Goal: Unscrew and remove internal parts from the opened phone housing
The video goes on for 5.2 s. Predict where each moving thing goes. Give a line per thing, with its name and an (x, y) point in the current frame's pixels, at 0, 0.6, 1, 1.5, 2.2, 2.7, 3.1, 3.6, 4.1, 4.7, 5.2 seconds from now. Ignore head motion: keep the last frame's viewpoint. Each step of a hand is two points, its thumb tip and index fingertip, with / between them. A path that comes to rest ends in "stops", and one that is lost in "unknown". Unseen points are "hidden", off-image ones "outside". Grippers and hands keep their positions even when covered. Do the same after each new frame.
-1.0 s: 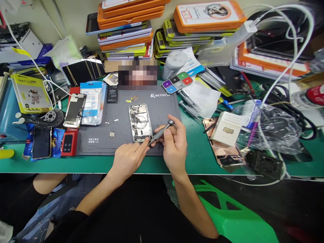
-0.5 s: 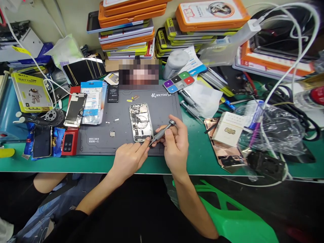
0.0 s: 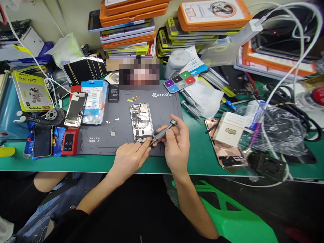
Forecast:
gray precision screwdriver: (163, 132) (163, 132) (163, 132) (163, 133) (176, 127) (158, 135) (155, 134) (171, 131) (175, 130) (166, 130) (165, 131)
left hand: (148, 148)/(150, 139) (149, 149)/(150, 138) (149, 149)/(150, 139) (148, 149)/(149, 138) (149, 149)/(150, 139) (151, 153)/(150, 146) (151, 153)/(149, 148) (149, 151)/(149, 142) (147, 146)/(147, 138) stops
right hand: (168, 129)/(170, 117) (167, 129)/(169, 117) (168, 129)/(170, 117) (167, 130)/(169, 117) (175, 130)/(190, 114) (153, 139)/(166, 130) (151, 138)/(160, 128) (167, 136)/(185, 121) (166, 132)/(189, 116) (160, 134)/(176, 115) (159, 135)/(175, 115)

